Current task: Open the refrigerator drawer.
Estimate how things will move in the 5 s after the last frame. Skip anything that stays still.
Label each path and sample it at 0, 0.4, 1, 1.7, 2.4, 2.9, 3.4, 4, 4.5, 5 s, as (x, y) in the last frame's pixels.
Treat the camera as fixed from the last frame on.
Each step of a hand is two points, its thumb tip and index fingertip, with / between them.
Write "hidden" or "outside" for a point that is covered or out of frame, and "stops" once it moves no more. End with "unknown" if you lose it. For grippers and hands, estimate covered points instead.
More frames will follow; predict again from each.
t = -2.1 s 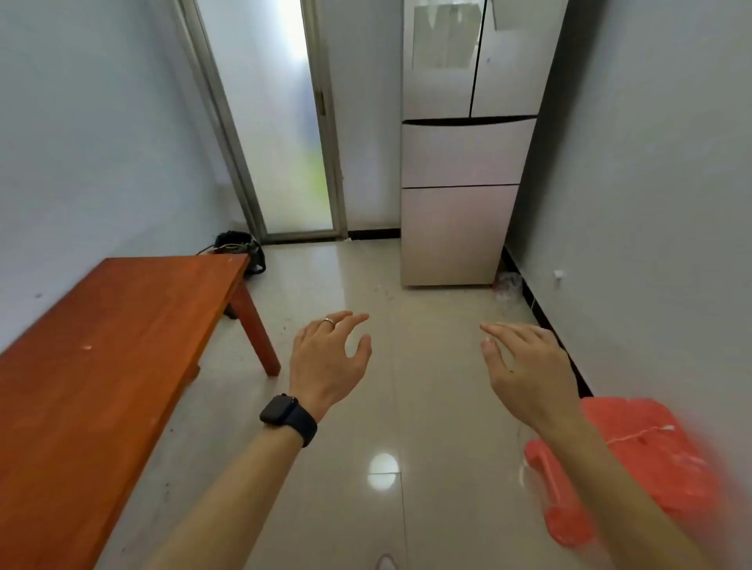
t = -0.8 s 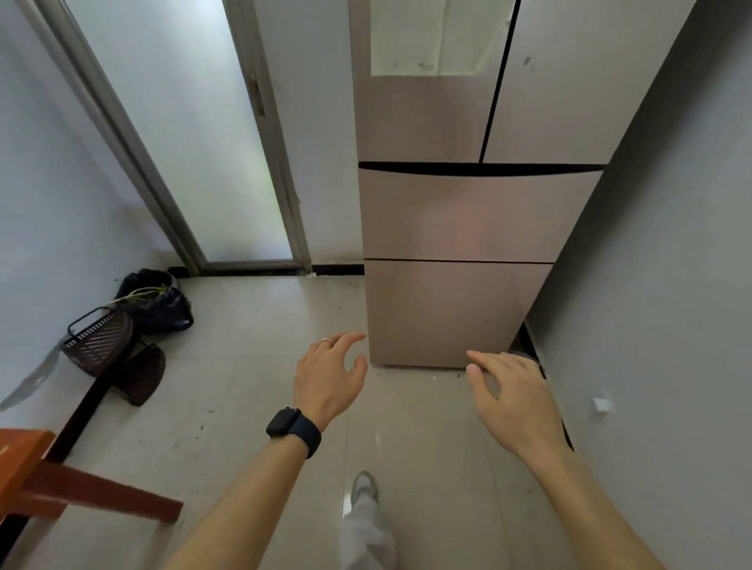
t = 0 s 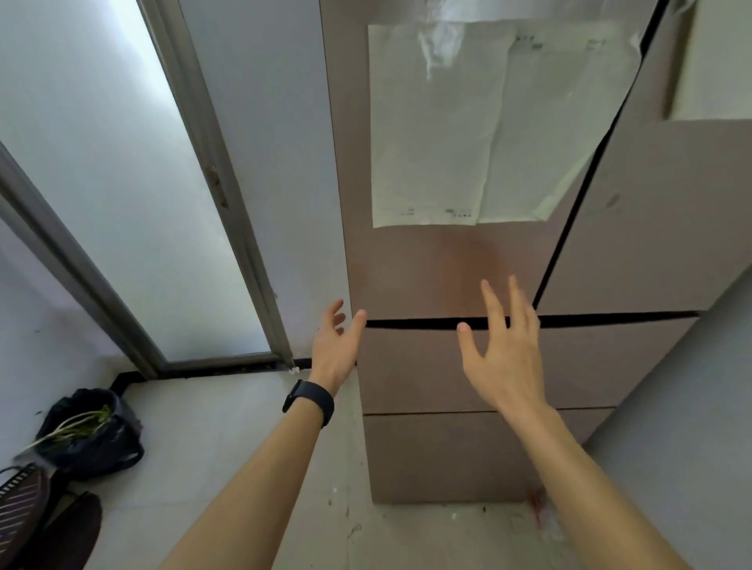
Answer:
refrigerator middle compartment door: (517, 367) (517, 367) (519, 389) (507, 421) (701, 564) outside outside outside outside outside
left hand: (361, 310)/(342, 299) (370, 303)/(364, 307) (371, 327)/(361, 343) (484, 327)/(507, 289) (573, 352)/(585, 296) (553, 353)/(567, 298) (558, 354)/(570, 296) (552, 347)/(577, 295) (507, 301)/(541, 276) (508, 300)/(542, 275)
right hand: (465, 324)/(488, 282) (447, 304)/(482, 264) (453, 319)/(484, 277) (489, 379)/(486, 366) outside outside outside outside (553, 383)/(552, 372) (507, 327)/(493, 325)

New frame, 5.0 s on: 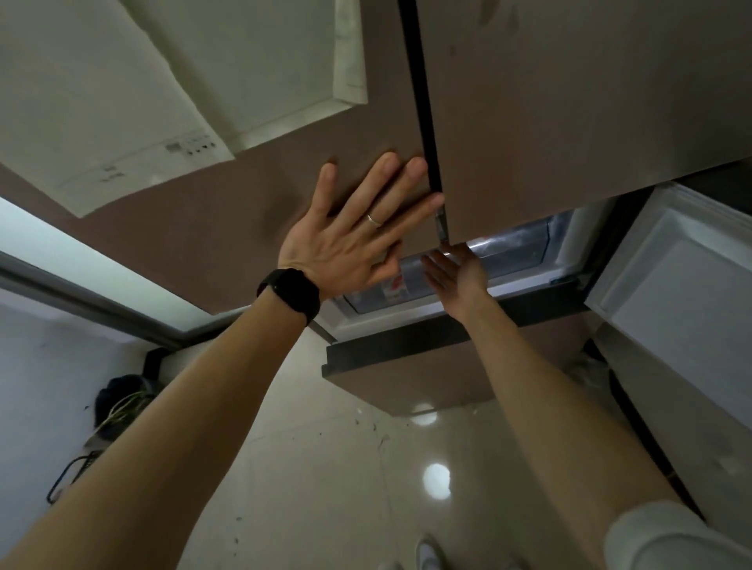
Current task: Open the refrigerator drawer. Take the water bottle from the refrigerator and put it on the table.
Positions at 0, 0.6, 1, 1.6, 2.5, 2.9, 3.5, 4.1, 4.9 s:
clear plastic refrigerator drawer: (447, 270) (450, 269) (456, 283) (464, 343) (477, 369) (452, 352) stops
water bottle with red label: hidden hidden hidden (536, 426) (536, 426) (510, 379) (518, 358) (553, 340) (481, 365)
water bottle with red label: hidden hidden hidden (531, 377) (531, 377) (477, 352) (523, 316) (629, 329) (626, 349)
left hand: (402, 236)/(434, 188) (404, 236)/(435, 184) (406, 237)/(436, 189) (411, 247)/(439, 187) (431, 305)/(439, 233) (489, 373)/(467, 357) (500, 335)/(481, 333) (572, 353)/(535, 309) (505, 360)/(451, 322)
right hand: (451, 247)/(435, 248) (457, 242)/(440, 243) (466, 266)/(445, 270) (473, 359)/(467, 373) (493, 413)/(494, 422) (494, 330)/(503, 321) (517, 303)/(529, 294) (568, 362)/(577, 319) (562, 360)/(575, 297)

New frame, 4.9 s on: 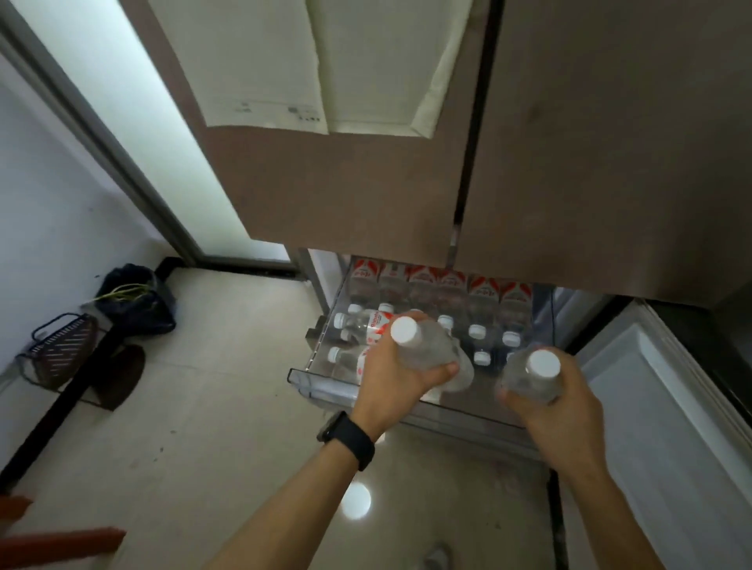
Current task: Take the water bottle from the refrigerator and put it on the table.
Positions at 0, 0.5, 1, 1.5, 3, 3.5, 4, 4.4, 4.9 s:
water bottle with red label: (430, 350) outside hidden hidden hidden hidden hidden hidden hidden
water bottle with red label: (529, 376) outside hidden hidden hidden hidden hidden hidden hidden
left hand: (453, 369)/(427, 322) outside unknown
right hand: (497, 394)/(530, 351) outside unknown

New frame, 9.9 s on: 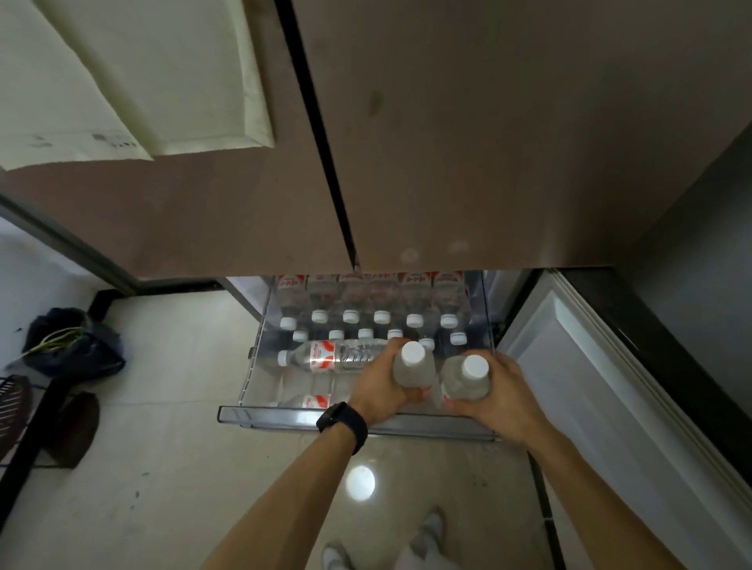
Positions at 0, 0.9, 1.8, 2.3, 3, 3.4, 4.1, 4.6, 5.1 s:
water bottle with red label: (414, 369) outside hidden hidden hidden hidden hidden hidden hidden
water bottle with red label: (464, 381) outside hidden hidden hidden hidden hidden hidden hidden
left hand: (431, 394)/(415, 347) outside unknown
right hand: (441, 406)/(455, 364) outside unknown

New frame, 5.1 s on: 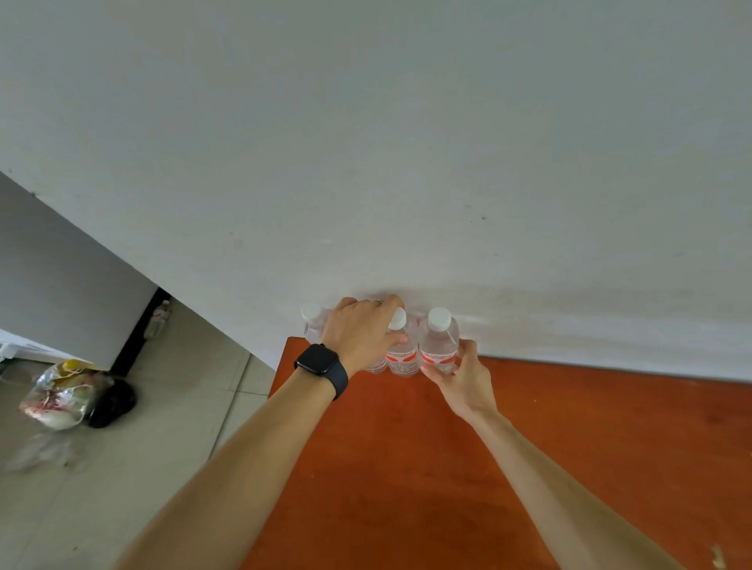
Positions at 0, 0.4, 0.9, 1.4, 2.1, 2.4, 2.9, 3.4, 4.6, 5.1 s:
water bottle with red label: (403, 344) (408, 353) (408, 401) hidden hidden hidden hidden hidden hidden hidden
left hand: (408, 327)/(395, 308) (401, 332)/(408, 302) (584, 566)/(601, 503) unknown
right hand: (421, 363)/(450, 342) (445, 383)/(473, 352) outside unknown

